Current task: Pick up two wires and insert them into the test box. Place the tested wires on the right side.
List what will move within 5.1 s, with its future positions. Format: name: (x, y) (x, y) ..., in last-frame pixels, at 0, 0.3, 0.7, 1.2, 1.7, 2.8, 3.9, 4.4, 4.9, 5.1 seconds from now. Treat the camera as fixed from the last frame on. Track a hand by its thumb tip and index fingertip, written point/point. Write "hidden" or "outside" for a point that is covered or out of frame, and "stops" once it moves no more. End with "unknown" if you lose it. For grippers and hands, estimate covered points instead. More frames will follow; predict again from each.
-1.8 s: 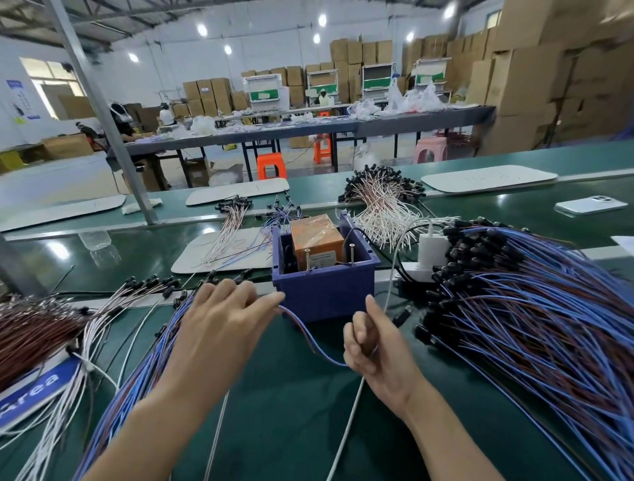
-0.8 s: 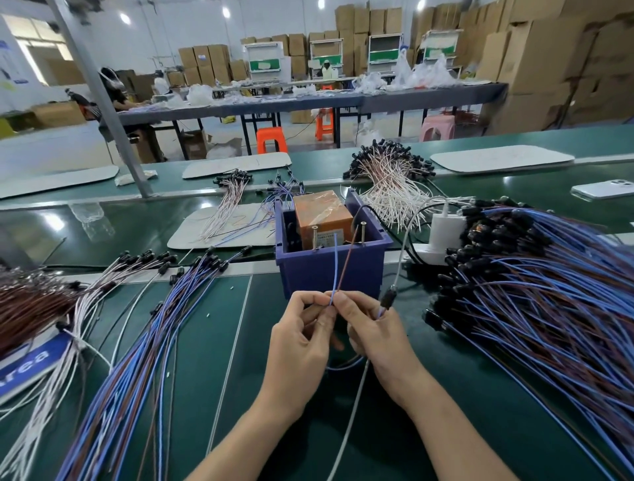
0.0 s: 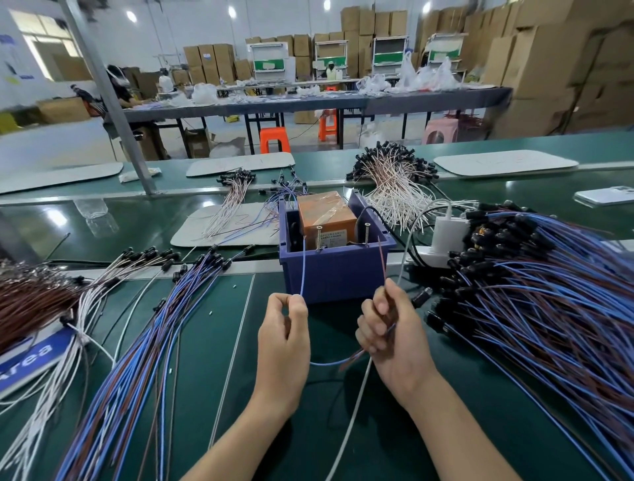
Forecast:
blue and brown wire pair with bulb socket: (337, 363) (339, 365) (341, 366) (340, 367) (340, 362) (317, 319) outside (609, 225) hidden hidden
left hand: (300, 295)/(302, 318) (303, 298)/(308, 320) (305, 299)/(309, 321) (304, 299)/(308, 319) (298, 296)/(302, 317) (370, 352)/(371, 336) outside/(625, 157) (559, 151)/(537, 194) (252, 236)/(256, 260) (194, 281)/(179, 271)
right hand: (384, 281)/(381, 313) (381, 280)/(379, 314) (378, 282)/(377, 315) (376, 282)/(374, 316) (383, 280)/(381, 313) (376, 295)/(336, 289) outside (633, 226)/(619, 218) (346, 293)/(335, 286) (313, 321)/(303, 313)

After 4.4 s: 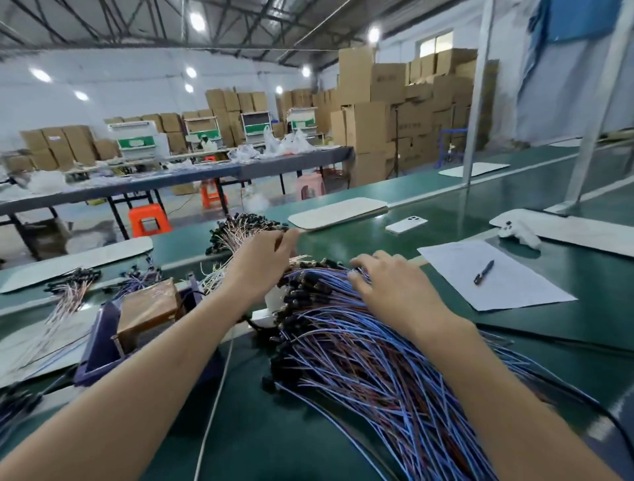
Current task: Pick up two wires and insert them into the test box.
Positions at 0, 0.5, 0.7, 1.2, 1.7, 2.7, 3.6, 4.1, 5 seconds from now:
blue and brown wire pair with bulb socket: hidden hidden hidden hidden outside (105, 453) outside outside (140, 469)
left hand: (294, 225)/(294, 257) (18, 373)/(31, 398) outside outside outside (87, 442)/(108, 420) (113, 480)/(122, 471) (99, 459)/(90, 415) (57, 442)/(58, 442)
right hand: (350, 269)/(352, 262) (149, 397)/(146, 391) (124, 441)/(119, 433) (131, 447)/(124, 447) (117, 438)/(105, 436) (167, 458)/(117, 471) (130, 430)/(117, 443) (162, 389)/(156, 426) (171, 379)/(158, 393)

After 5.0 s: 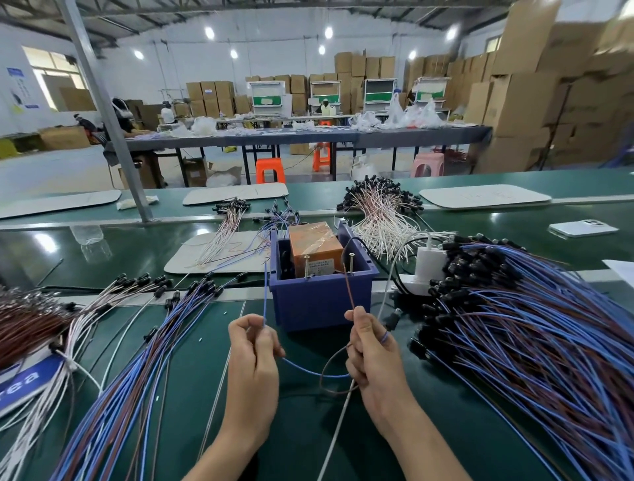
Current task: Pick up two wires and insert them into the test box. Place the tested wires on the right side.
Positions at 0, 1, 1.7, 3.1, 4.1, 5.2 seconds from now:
blue and brown wire pair with bulb socket: (327, 376) (324, 388) (324, 389) (325, 392) (571, 189) hidden
left hand: (266, 327)/(272, 327) (289, 325)/(286, 335) (291, 326)/(290, 334) (273, 336)/(268, 315) (520, 138)/(523, 158) (182, 299)/(187, 312)
right hand: (359, 310)/(342, 318) (368, 312)/(355, 320) (362, 310)/(348, 319) (378, 321)/(357, 309) (627, 222)/(589, 232) (283, 338)/(274, 332)

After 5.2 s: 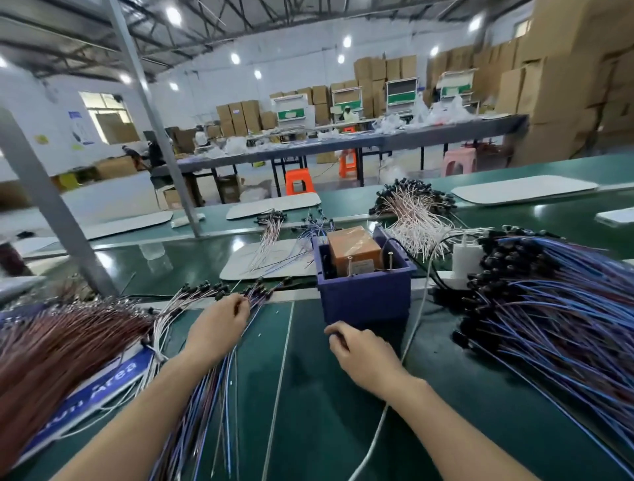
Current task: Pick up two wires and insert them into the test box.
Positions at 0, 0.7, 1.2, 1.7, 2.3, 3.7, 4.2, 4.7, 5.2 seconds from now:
blue and brown wire pair with bulb socket: hidden hidden (314, 320) (391, 347) (373, 376) (379, 375) stops
left hand: (245, 300)/(249, 312) (246, 312)/(244, 318) (332, 300)/(343, 285) (336, 345)/(352, 329) (346, 333)/(346, 323) (352, 324)/(353, 339) stops
right hand: (333, 332)/(324, 328) (362, 321)/(347, 319) (367, 282)/(348, 270) (458, 293)/(418, 293) (381, 303)/(355, 309) (405, 304)/(403, 326) stops

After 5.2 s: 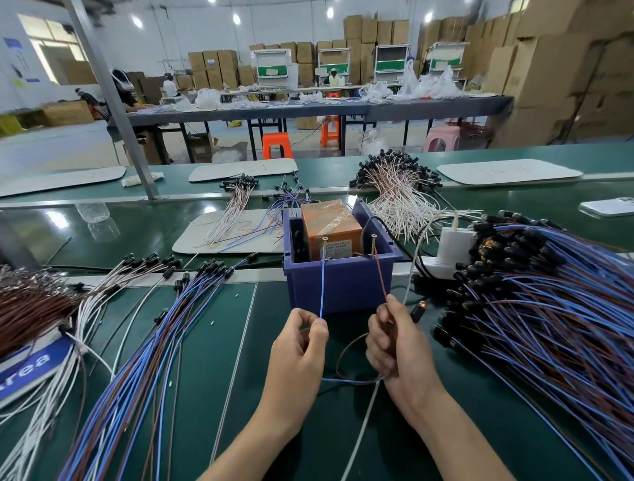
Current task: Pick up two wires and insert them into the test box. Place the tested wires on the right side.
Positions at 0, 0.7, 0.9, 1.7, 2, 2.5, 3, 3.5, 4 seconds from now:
blue and brown wire pair with bulb socket: (350, 381) (350, 381) (350, 381) (339, 375) (363, 392) (495, 208) (625, 228) (618, 246) hidden
left hand: (322, 319)/(323, 337) (322, 321)/(324, 338) (321, 321)/(321, 338) (284, 321)/(293, 330) (307, 335)/(308, 313) (508, 217)/(583, 210) (524, 171)/(557, 182) (544, 230)/(547, 239) (279, 312)/(283, 326)
right hand: (386, 295)/(381, 323) (385, 295)/(377, 324) (386, 294)/(377, 320) (399, 313)/(374, 300) (451, 328)/(423, 306) (489, 210)/(524, 89) outside outside (341, 320)/(327, 308)

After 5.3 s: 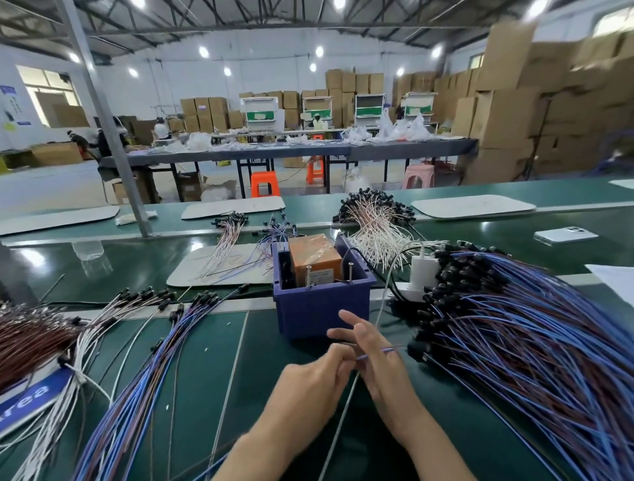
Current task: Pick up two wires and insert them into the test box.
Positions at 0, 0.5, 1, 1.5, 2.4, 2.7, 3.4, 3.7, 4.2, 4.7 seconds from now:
blue and brown wire pair with bulb socket: (342, 365) (334, 366) (310, 400) (308, 374) (322, 383) (324, 360) (328, 399) (326, 400) stops
left hand: (351, 362)/(354, 357) (285, 339)/(290, 333) (275, 325)/(268, 308) (301, 331)/(304, 297) (317, 336)/(325, 325) (298, 332)/(306, 313) (299, 333)/(309, 325) stops
right hand: (358, 319)/(337, 313) (399, 313)/(364, 320) (344, 335)/(310, 349) (300, 351)/(284, 366) (317, 345)/(300, 345) (340, 339)/(325, 323) (356, 341)/(350, 364) (349, 347)/(344, 371) (343, 347)/(336, 371) (344, 347)/(332, 369)

